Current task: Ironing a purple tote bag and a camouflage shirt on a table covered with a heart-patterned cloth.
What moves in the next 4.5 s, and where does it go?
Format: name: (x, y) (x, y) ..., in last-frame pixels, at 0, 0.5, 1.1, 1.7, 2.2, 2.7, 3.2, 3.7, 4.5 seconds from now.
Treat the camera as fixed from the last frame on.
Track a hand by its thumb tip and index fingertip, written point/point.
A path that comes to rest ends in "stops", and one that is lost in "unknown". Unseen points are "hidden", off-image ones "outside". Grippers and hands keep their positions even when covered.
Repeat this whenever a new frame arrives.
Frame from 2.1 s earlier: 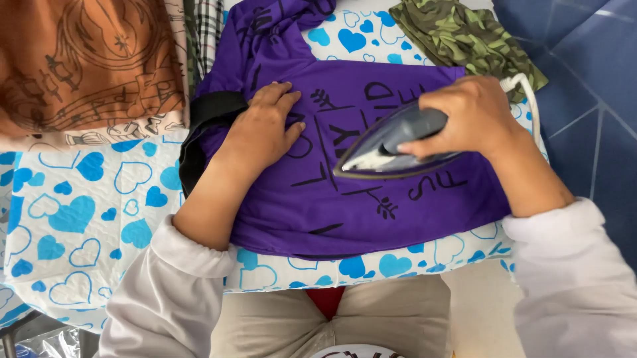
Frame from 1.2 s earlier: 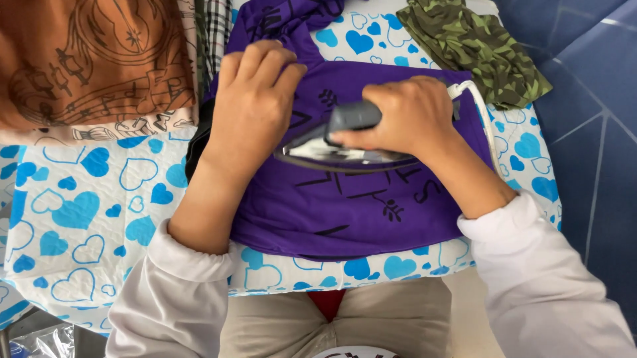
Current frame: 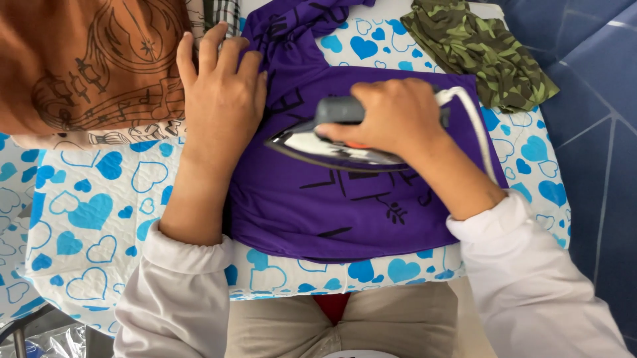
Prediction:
gray iron with orange trim: (353, 134) (406, 110) (384, 107) (317, 142) (394, 103) (399, 100) (409, 111) (449, 107) (469, 152)
left hand: (263, 67)/(254, 62) (280, 102)/(281, 101) (249, 94)/(256, 103) (251, 79)/(258, 85) (256, 92)/(256, 100) (256, 93)/(254, 95) (254, 95)/(255, 97) stops
right hand: (320, 130)/(373, 112) (387, 83)/(431, 82) (363, 89)/(398, 76) (295, 156)/(326, 117) (377, 87)/(416, 71) (382, 83)/(427, 73) (392, 96)/(439, 88) (439, 76)/(484, 83) (462, 128)/(511, 133)

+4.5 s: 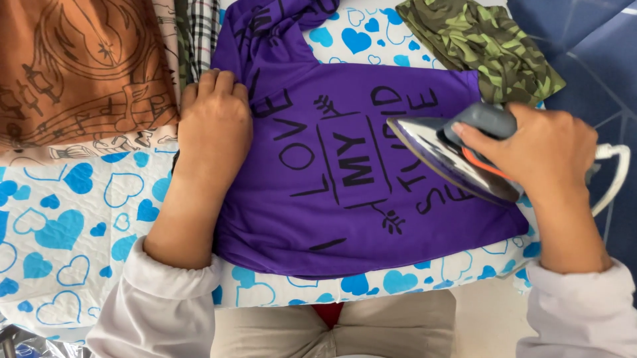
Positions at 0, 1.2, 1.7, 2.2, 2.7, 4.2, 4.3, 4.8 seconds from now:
gray iron with orange trim: (468, 153) (468, 121) (452, 156) (442, 124) (389, 171) (349, 117) (338, 121) (309, 150)
left hand: (236, 99)/(237, 104) (242, 103)/(239, 104) (251, 108)/(240, 101) (248, 107)/(239, 98) (249, 108)/(242, 93) (204, 161)/(178, 161) (200, 153)/(190, 173) (190, 151)/(178, 153)
right hand: (461, 128)/(513, 133) (456, 85)/(502, 99) (437, 136)/(486, 135) (426, 102)/(472, 100) (370, 178)/(412, 146) (316, 95)/(369, 89) (296, 110)/(348, 98) (270, 158)/(314, 120)

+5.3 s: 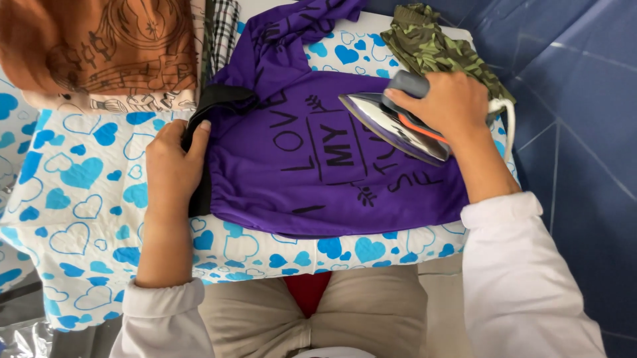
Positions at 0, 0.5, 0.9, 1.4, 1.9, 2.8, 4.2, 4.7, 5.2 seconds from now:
gray iron with orange trim: (403, 119) (429, 146) (415, 160) (338, 158) (294, 133) (392, 118) (440, 147) (437, 138) (437, 127)
left hand: (204, 126)/(193, 136) (205, 143)/(175, 133) (215, 175)/(217, 155) (210, 176)/(208, 141) (214, 175)/(208, 138) (214, 178)/(208, 141) stops
right hand: (388, 97)/(429, 104) (418, 125)/(465, 135) (408, 158)/(441, 139) (321, 162)/(355, 137) (264, 128)/(304, 113) (373, 90)/(412, 97) (430, 118)/(475, 132) (427, 102)/(472, 124) (426, 88)/(471, 112)

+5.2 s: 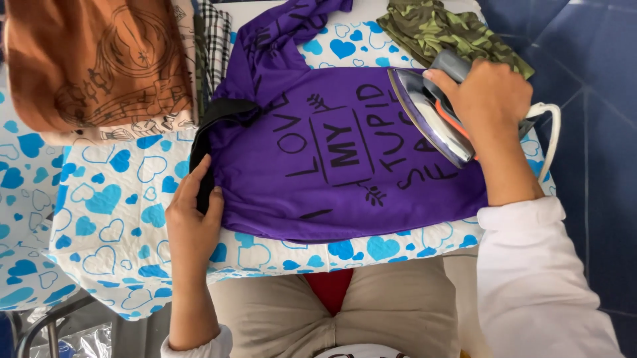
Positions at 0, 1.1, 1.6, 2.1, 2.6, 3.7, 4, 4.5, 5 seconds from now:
gray iron with orange trim: (442, 109) (418, 126) (404, 129) (387, 134) (368, 138) (565, 78) stops
purple garment with black lettering: (333, 147) (333, 147) (333, 147) (333, 147) (333, 147) (333, 147) (332, 134) (332, 150) (336, 167)
left hand: (215, 189)/(207, 157) (214, 187)/(206, 156) (214, 187)/(205, 157) (216, 185)/(204, 156) (215, 184)/(203, 157) (213, 184)/(212, 168) (206, 180)/(199, 162) (207, 172)/(207, 169) (225, 210)/(223, 195)
right hand: (425, 70)/(479, 89) (402, 98)/(457, 100) unknown

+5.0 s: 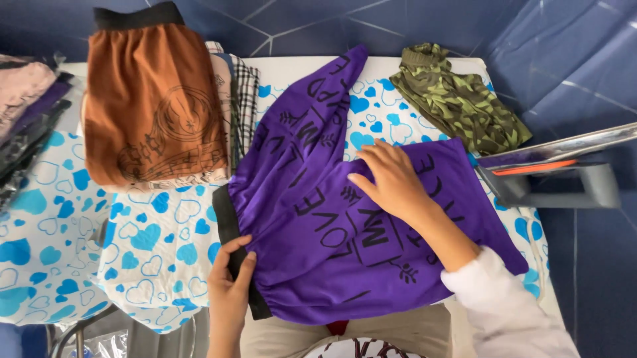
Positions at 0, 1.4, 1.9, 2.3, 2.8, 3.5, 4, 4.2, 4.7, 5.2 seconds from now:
purple garment with black lettering: (350, 224) outside (334, 161) (324, 173) (324, 178) (326, 179) (323, 179) (322, 180) (326, 184) (330, 187)
left hand: (251, 255)/(250, 240) outside (234, 242)/(214, 255) (279, 246)/(276, 226) (363, 250)/(358, 245) (363, 250)/(359, 247) (362, 254)/(368, 250) (371, 260)/(367, 255) (369, 270)/(359, 269) (359, 262)/(360, 259)
right hand: (352, 180)/(356, 158) outside (380, 256)/(371, 231) (420, 164)/(424, 146) (428, 174)/(433, 176) (411, 133)/(423, 132) (440, 180)/(459, 176) (436, 189)/(450, 192) (457, 196)/(464, 187) (454, 181)/(468, 183)

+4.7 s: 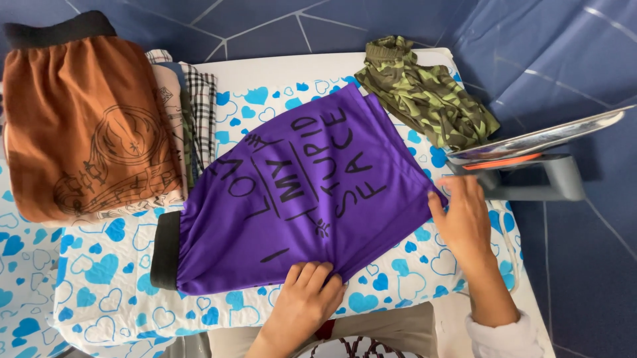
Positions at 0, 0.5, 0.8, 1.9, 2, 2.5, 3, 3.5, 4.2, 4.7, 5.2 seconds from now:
purple garment with black lettering: (297, 194) (300, 197) (305, 202) (346, 264) (337, 276) (315, 215) (313, 248) (314, 267) (309, 269) (303, 175) (308, 211)
left hand: (345, 282)/(335, 283) (334, 276)/(335, 272) (343, 292)/(343, 284) (120, 308)/(125, 289) (110, 292)/(127, 284) (62, 279)/(73, 273) (169, 246)/(174, 244) (166, 246)/(172, 242) (173, 276)/(173, 260) (33, 248)/(30, 244) (173, 286)/(186, 276)
right hand: (432, 194)/(438, 184) (427, 179)/(441, 180) (443, 203)/(455, 196) (611, 188)/(614, 168) (572, 158)/(576, 138) (572, 193)/(573, 172) (435, 151)/(432, 138) (441, 206)/(442, 204) (432, 209)/(428, 195) (575, 126)/(582, 104) (456, 226)/(446, 221)

